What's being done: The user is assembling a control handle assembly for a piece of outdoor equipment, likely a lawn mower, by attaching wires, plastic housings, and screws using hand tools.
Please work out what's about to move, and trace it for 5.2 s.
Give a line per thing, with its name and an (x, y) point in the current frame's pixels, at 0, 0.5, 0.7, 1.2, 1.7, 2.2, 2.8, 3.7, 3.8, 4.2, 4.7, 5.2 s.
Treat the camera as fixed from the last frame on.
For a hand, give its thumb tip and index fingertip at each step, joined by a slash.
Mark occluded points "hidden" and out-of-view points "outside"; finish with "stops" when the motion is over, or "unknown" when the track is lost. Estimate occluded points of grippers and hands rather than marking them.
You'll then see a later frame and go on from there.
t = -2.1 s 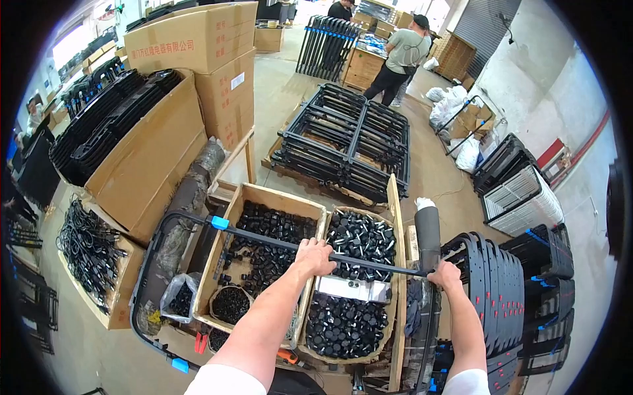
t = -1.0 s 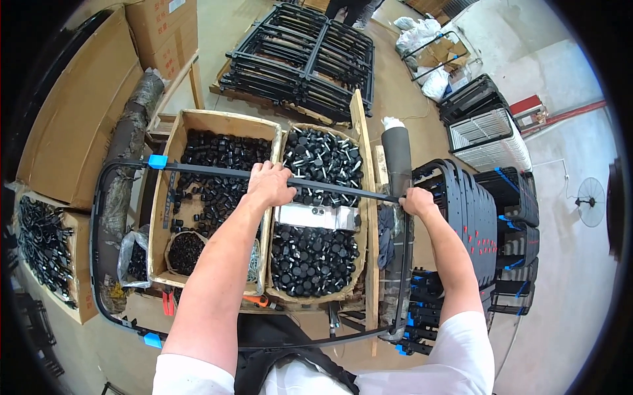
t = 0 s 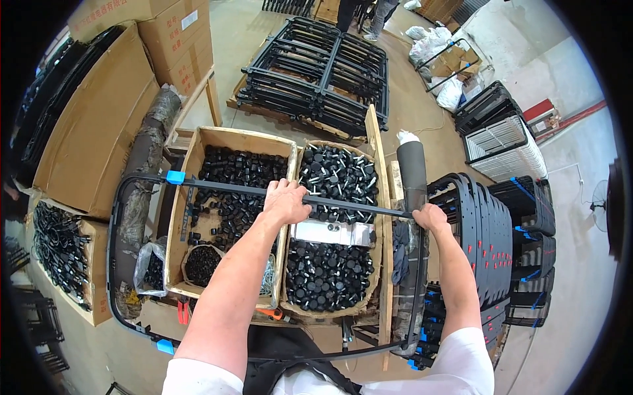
black tubular handle frame with blue clips: (245, 190) (250, 193) (257, 192) (254, 191) (254, 191) (249, 192) (243, 190) (242, 186) (247, 184) (235, 185) (229, 180) (247, 183)
black knob bolt: hidden hidden (308, 168) (271, 208) (258, 328) (260, 348) (261, 359) (271, 344) hidden hidden hidden hidden
black knob bolt: hidden hidden hidden (325, 175) (298, 178) (290, 176) (299, 163) (286, 166) hidden hidden hidden hidden
left hand: (307, 209)/(303, 195) (322, 180)/(309, 178) (328, 179)/(313, 176) (266, 210)/(273, 204) (262, 336)/(258, 320) (262, 355)/(257, 340) (261, 366)/(261, 350) (279, 354)/(284, 343) (279, 353)/(283, 343) (288, 345)/(291, 333) (286, 335)/(288, 323) (294, 330)/(297, 319)
right hand: (414, 204)/(426, 215) (414, 208)/(422, 216) (415, 209)/(421, 216) (336, 185)/(327, 179) (302, 190)/(295, 179) (285, 185)/(293, 178) (288, 174)/(308, 172) (287, 171)/(294, 169) (292, 168)/(293, 166) (283, 181)/(296, 173) (295, 176)/(312, 174) (302, 180)/(316, 172)

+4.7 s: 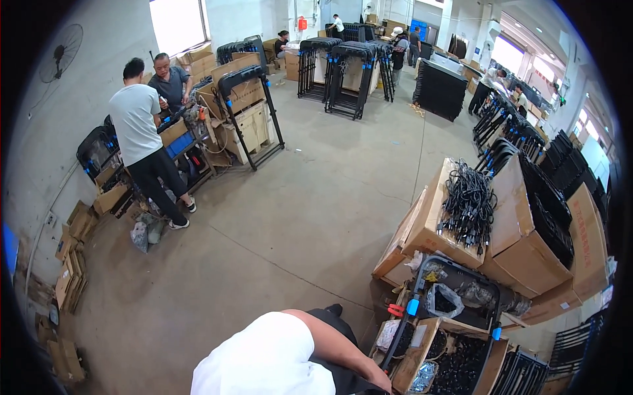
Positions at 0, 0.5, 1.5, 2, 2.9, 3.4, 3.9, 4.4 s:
black tubular handle frame with blue clips: (483, 367) (477, 378) stops
left hand: outside outside (363, 394)/outside outside outside (359, 391)/(372, 394) outside (400, 346)/(407, 345)
right hand: outside outside outside outside outside outside outside (416, 392)/(417, 391)

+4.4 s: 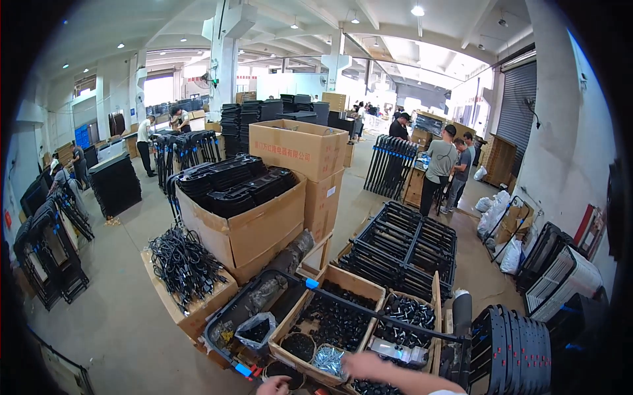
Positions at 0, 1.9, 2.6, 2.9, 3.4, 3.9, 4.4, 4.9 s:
black power cord: hidden (177, 238) (162, 233) (154, 250) (139, 254) (172, 313) (219, 357) (228, 365)
left hand: (286, 386)/(287, 378) (181, 233)/(176, 239) (158, 230)/(159, 225) (157, 254)/(159, 242) (135, 246)/(142, 249) (172, 326)/(181, 320) (211, 368)/(220, 368) (210, 383)/(216, 380)
right hand: (347, 369)/(347, 366) outside outside outside outside (288, 374)/(291, 381) (239, 321)/(228, 322) (300, 315)/(287, 312)

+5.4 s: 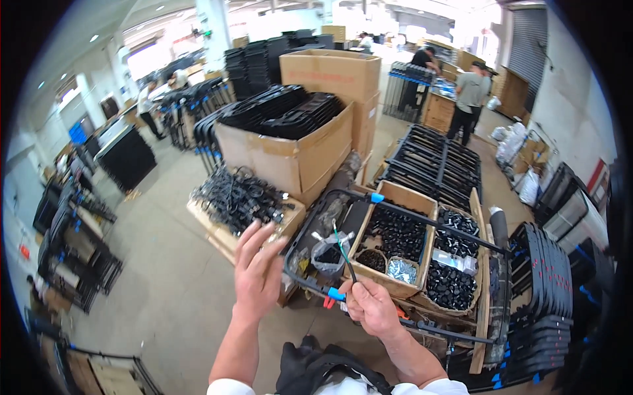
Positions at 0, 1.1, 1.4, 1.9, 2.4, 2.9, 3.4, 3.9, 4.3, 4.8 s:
black power cord: (353, 276) (311, 328) (308, 315) (307, 311) (304, 311) (299, 308) (297, 306) (295, 313) stops
left hand: (280, 260)/(284, 240) (304, 313)/(306, 309) (297, 294)/(306, 295) (305, 290)/(310, 296) (305, 292)/(308, 299) (304, 293)/(307, 299) (293, 329)/(299, 319) (285, 319)/(290, 324) stops
right hand: (358, 286)/(342, 293) (320, 330)/(316, 340) (313, 319)/(308, 326) (313, 317)/(307, 322) (308, 314)/(301, 321) (303, 311)/(296, 318) (298, 308)/(290, 312) (313, 281)/(319, 283) (311, 274)/(314, 282) (308, 269)/(312, 277)

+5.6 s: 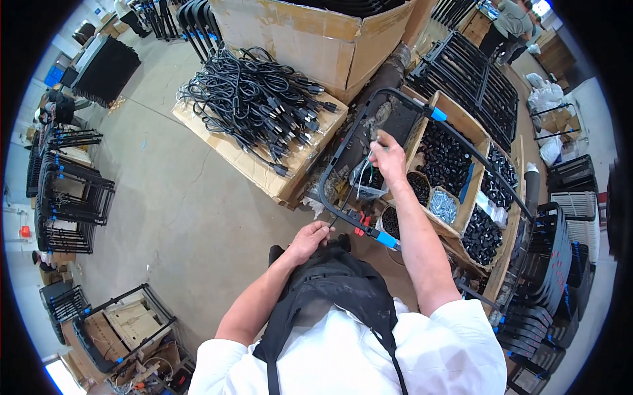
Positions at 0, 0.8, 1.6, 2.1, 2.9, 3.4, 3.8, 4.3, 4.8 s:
black power cord: (337, 212) (340, 200) (340, 204) (336, 206) (341, 206) (337, 216) (335, 215) (333, 220) (327, 222)
small black strain relief clip: hidden hidden hidden hidden (391, 181) (341, 239) (333, 221) (328, 223) (324, 223)
right hand: (377, 141)/(375, 144) (342, 177)/(345, 177) (368, 183)/(362, 179) (367, 176)/(370, 174) (392, 185)/(390, 177) (347, 240)/(342, 239) (337, 222)/(329, 219) stops

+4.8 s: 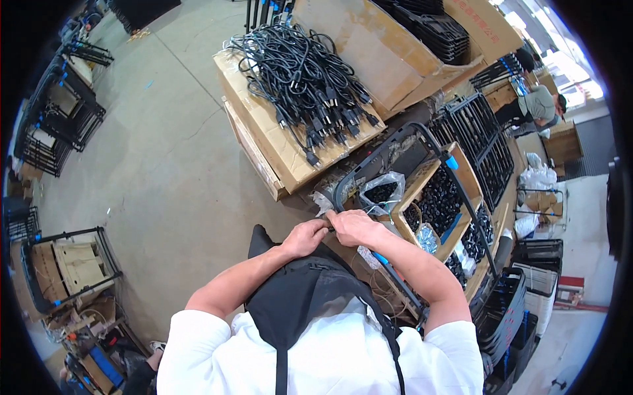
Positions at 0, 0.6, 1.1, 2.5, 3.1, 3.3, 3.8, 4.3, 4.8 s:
black power cord: (331, 223) (331, 223) (332, 224) (334, 233) (328, 229) (332, 230) (332, 226) (332, 224) (347, 223)
small black strain relief clip: (328, 223) (331, 223) (332, 225) (325, 239) (321, 233) (329, 233) (331, 230) (333, 229) (345, 228)
red-handled pliers: (352, 236) (352, 236) (352, 236) (352, 236) (344, 238) (334, 264) (329, 253) (327, 252) (332, 248)
left hand: (326, 230)/(328, 226) (326, 229)/(328, 224) (326, 227)/(329, 226) (321, 238)/(317, 238) (322, 231)/(320, 238) (329, 230)/(330, 239) (327, 228)/(327, 236) (327, 228)/(326, 229) (353, 208)/(343, 202)
right hand: (342, 228)/(338, 222) (347, 228)/(342, 221) (339, 229)/(337, 222) (329, 250)/(331, 245) (336, 247)/(340, 250) (326, 273)/(335, 267) (321, 270)/(343, 250) (314, 271)/(343, 248) (314, 260)/(342, 241)

